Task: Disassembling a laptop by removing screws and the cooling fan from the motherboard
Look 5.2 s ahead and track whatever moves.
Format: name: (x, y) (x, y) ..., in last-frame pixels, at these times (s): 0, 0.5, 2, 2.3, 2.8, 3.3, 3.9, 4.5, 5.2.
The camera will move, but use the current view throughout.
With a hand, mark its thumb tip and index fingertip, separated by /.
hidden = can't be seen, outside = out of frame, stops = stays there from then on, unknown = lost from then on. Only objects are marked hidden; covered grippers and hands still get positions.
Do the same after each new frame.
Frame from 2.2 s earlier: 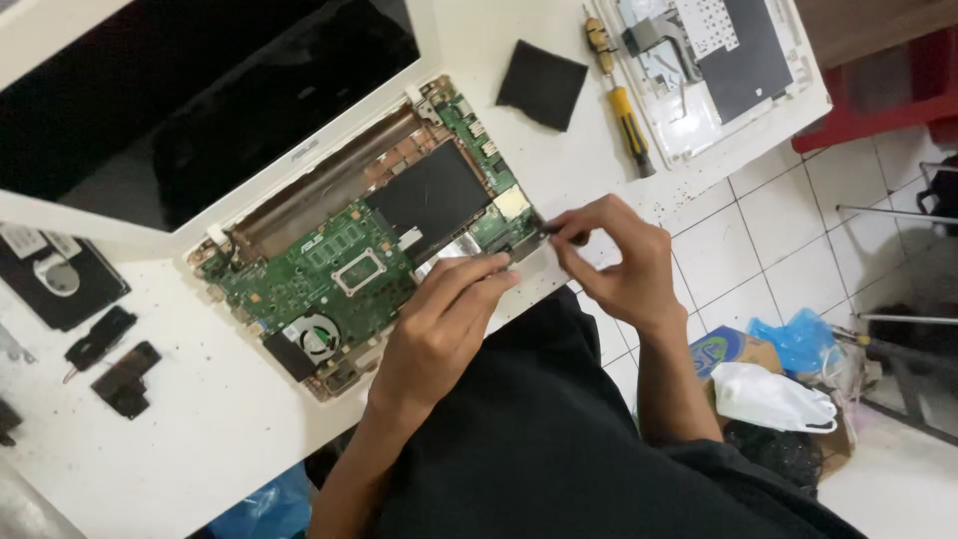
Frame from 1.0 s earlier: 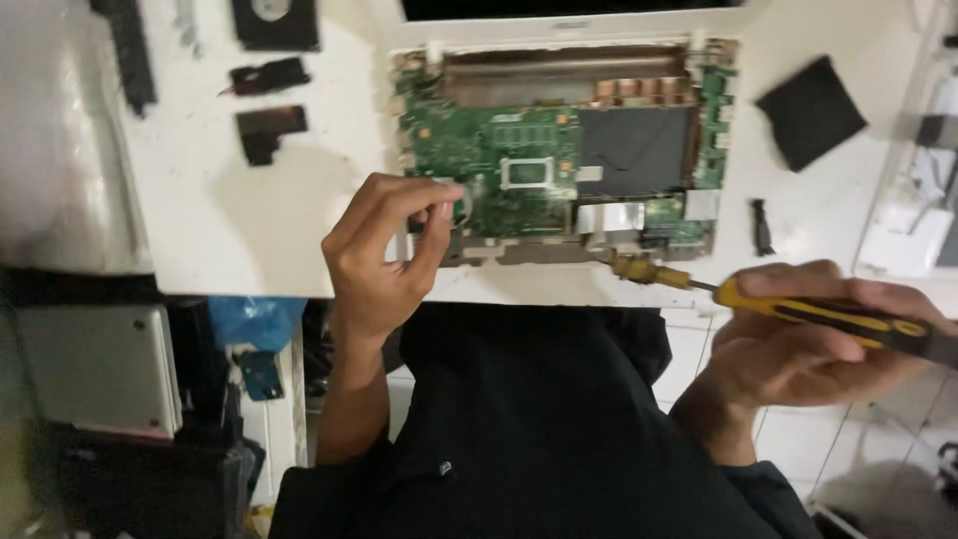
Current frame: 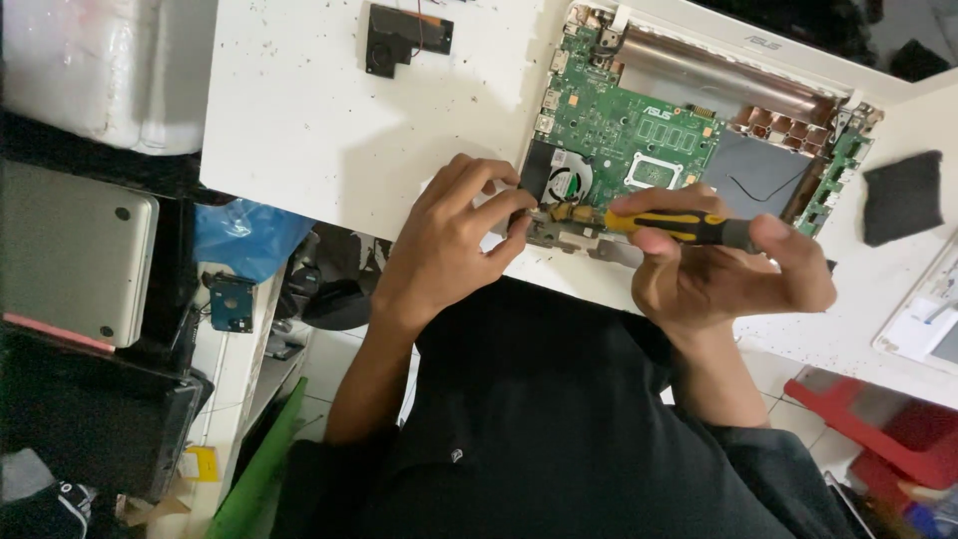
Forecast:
yellow and black screwdriver: (647, 223) (641, 218) (602, 280) (582, 303) (582, 259) (547, 266) (562, 281) (577, 273) (761, 248)
left hand: (527, 219)/(526, 201) (521, 218)/(528, 205) (575, 256)/(584, 230) (531, 248)/(548, 209) (522, 248)/(511, 213) (525, 253)/(530, 209) (524, 257)/(528, 213) (527, 246)/(528, 212) (548, 223)/(545, 227)
right hand: (653, 230)/(741, 250) (643, 221)/(733, 241) (543, 274)/(615, 244) (611, 291)/(583, 316) (651, 288)/(563, 281) (649, 239)/(644, 279) (641, 259)/(543, 241) (648, 249)/(564, 227) (791, 259)/(795, 235)

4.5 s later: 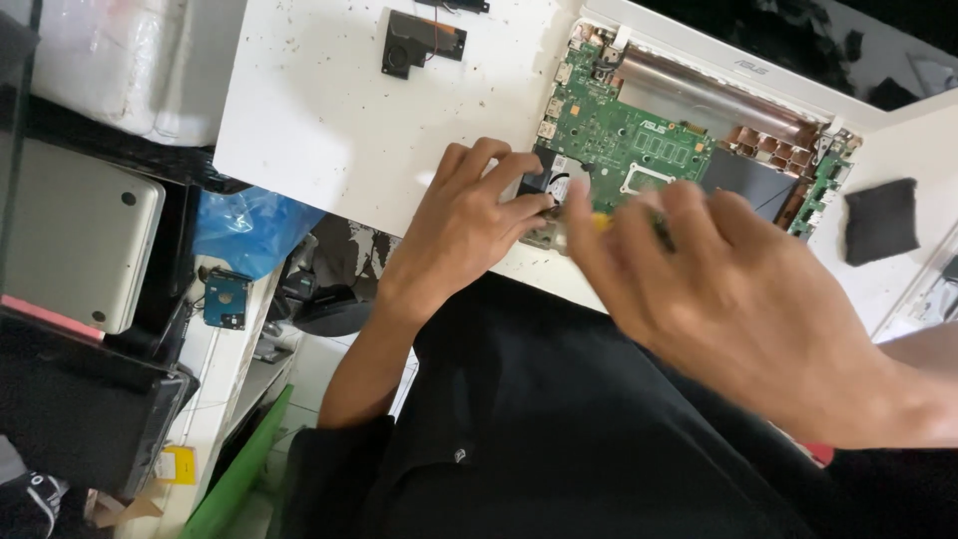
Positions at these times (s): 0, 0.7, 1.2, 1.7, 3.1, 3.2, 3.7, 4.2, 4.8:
yellow and black screwdriver: (602, 223) (754, 231) (716, 238) (726, 225) (703, 191) (718, 183) (727, 166) (729, 162) (666, 182)
left hand: (538, 229)/(542, 195) (561, 204)/(559, 207) (568, 190)/(570, 205) (571, 183)/(573, 197) (441, 105)/(454, 122) (441, 103)/(451, 120) (462, 129)/(471, 121) (575, 181)/(589, 155) (565, 187)/(592, 155)
right hand: (666, 212)/(586, 189) (795, 246)/(800, 221) (753, 248)/(747, 227) (763, 234)/(760, 215) (747, 203)/(742, 180) (761, 194)/(760, 172) (781, 167)/(763, 148) (812, 148)/(771, 142) (671, 226)/(725, 212)

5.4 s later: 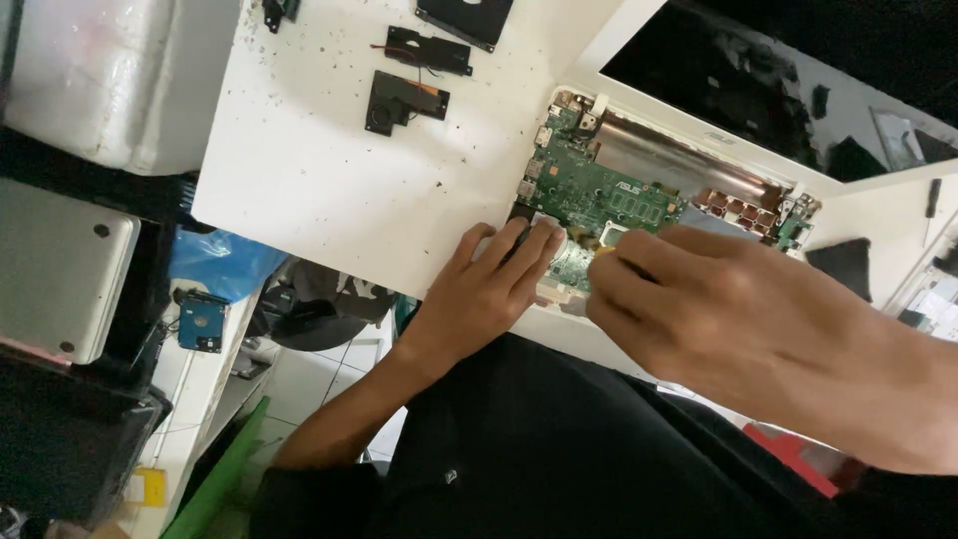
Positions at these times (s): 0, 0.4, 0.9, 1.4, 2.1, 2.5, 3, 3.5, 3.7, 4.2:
yellow and black screwdriver: (602, 252) (604, 251) (626, 256) (611, 252) (589, 237) (620, 243) (617, 246) (697, 250) (743, 281) (731, 281)
left hand: (540, 267)/(558, 231) (549, 279)/(559, 246) (551, 276)/(565, 244) (530, 280)/(565, 243) (541, 268)/(559, 228) (536, 269)/(559, 228) (540, 268)/(562, 231) (557, 263)/(581, 239) (573, 265)/(580, 251) (585, 244)/(587, 225)
right hand: (639, 286)/(660, 308) (637, 272)/(678, 297) (656, 282)/(604, 274) (691, 283)/(589, 254) (659, 278)/(596, 262) (678, 262)/(612, 245) (703, 275)/(647, 261) (739, 271)/(745, 258) (773, 306)/(775, 281) (742, 304)/(781, 281)

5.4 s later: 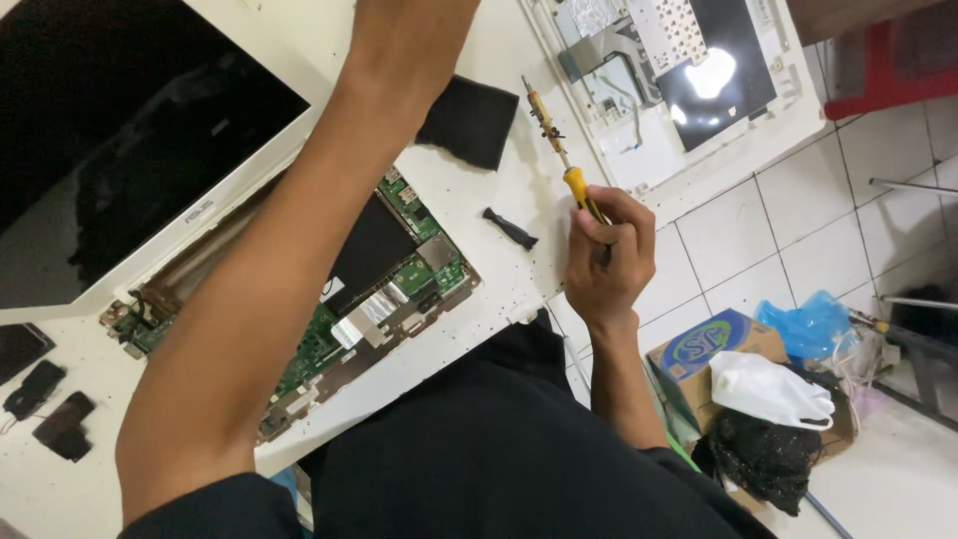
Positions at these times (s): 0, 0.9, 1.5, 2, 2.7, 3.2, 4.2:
yellow and black screwdriver: (575, 180) (508, 227) stops
small black precision screwdriver: hidden (318, 393) (234, 363) (235, 366) (231, 372) (233, 378) (232, 297)
left hand: (492, 108)/(513, 94) (202, 504)/(192, 499) (170, 457)/(151, 458) (184, 444)/(159, 446) (192, 448)/(167, 447) (177, 424)/(163, 424) (159, 429)/(170, 424)
right hand: (583, 208)/(587, 225) (287, 426)/(290, 399) (135, 437)/(151, 424) (133, 438)/(152, 423) (165, 449)/(150, 454) (149, 454)/(152, 447) (114, 387)/(120, 360)

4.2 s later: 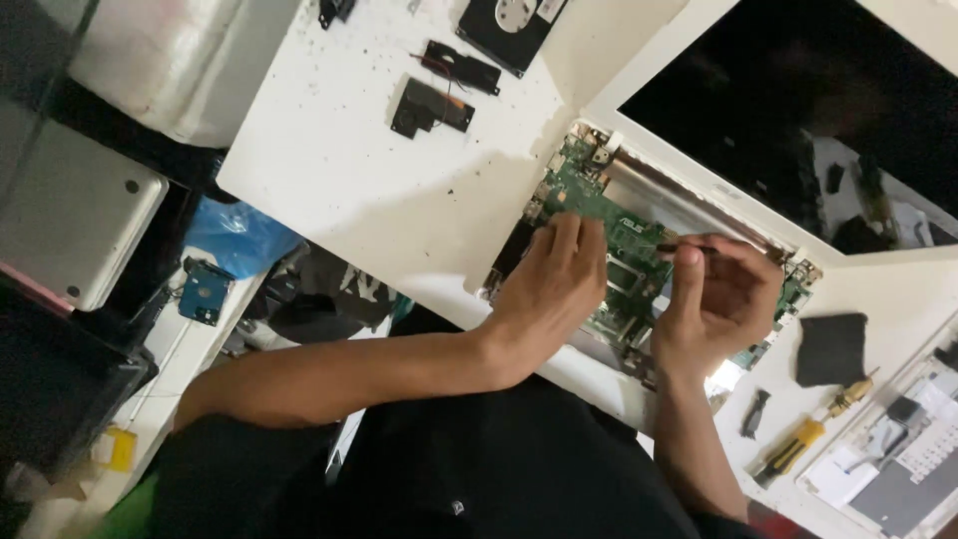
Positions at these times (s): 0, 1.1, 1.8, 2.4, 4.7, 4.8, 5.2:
small black precision screwdriver: (677, 249) (666, 246) (651, 254) (734, 323) (874, 322) stops
left hand: (558, 245)/(567, 253) (502, 219)/(504, 223) (423, 203)/(419, 204) (562, 284)/(567, 250) unknown
right hand: (690, 246)/(714, 243) (684, 242)/(705, 242) (643, 247)/(671, 246) (786, 331)/(810, 345) (874, 391)/(894, 401) (872, 392)/(897, 401) (819, 367)/(834, 375)

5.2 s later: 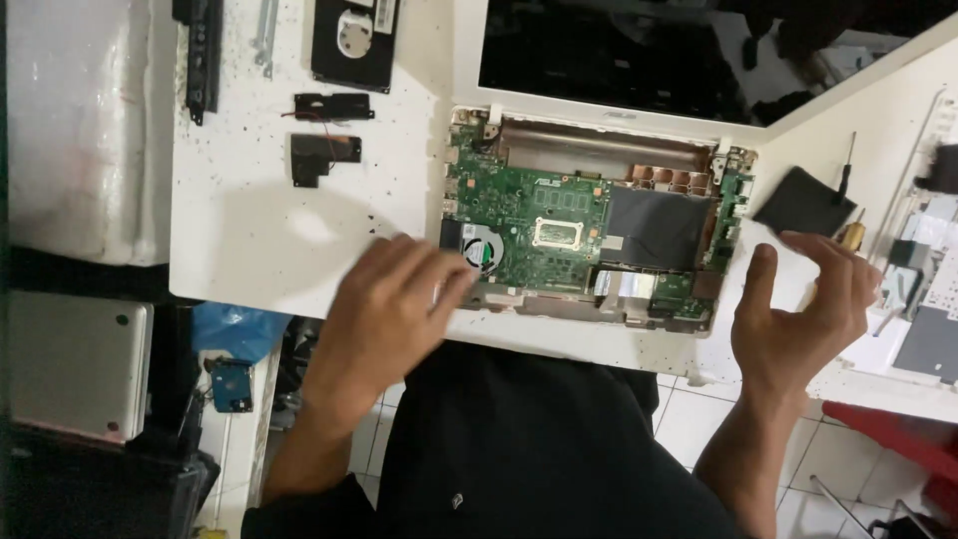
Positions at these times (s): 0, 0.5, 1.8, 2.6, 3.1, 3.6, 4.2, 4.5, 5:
laptop cooling fan: (473, 247) (472, 249) (464, 253) (463, 259) (461, 257) (464, 245) (525, 246) (577, 260) (600, 302)
left hand: (468, 276)/(466, 265) (444, 258)/(426, 258) (439, 270)/(429, 274) (425, 275)/(421, 275) (424, 273)/(419, 273) (428, 271)/(416, 264) (539, 261)/(509, 213) (601, 240)/(603, 240) (637, 296)/(635, 295)
right hand: (767, 241)/(786, 243) (551, 271)/(553, 269) (482, 288)/(484, 272) (470, 280)/(477, 275) (475, 278)/(481, 271) (484, 268)/(482, 259) (596, 235)/(604, 223) (681, 241)/(680, 235) unknown

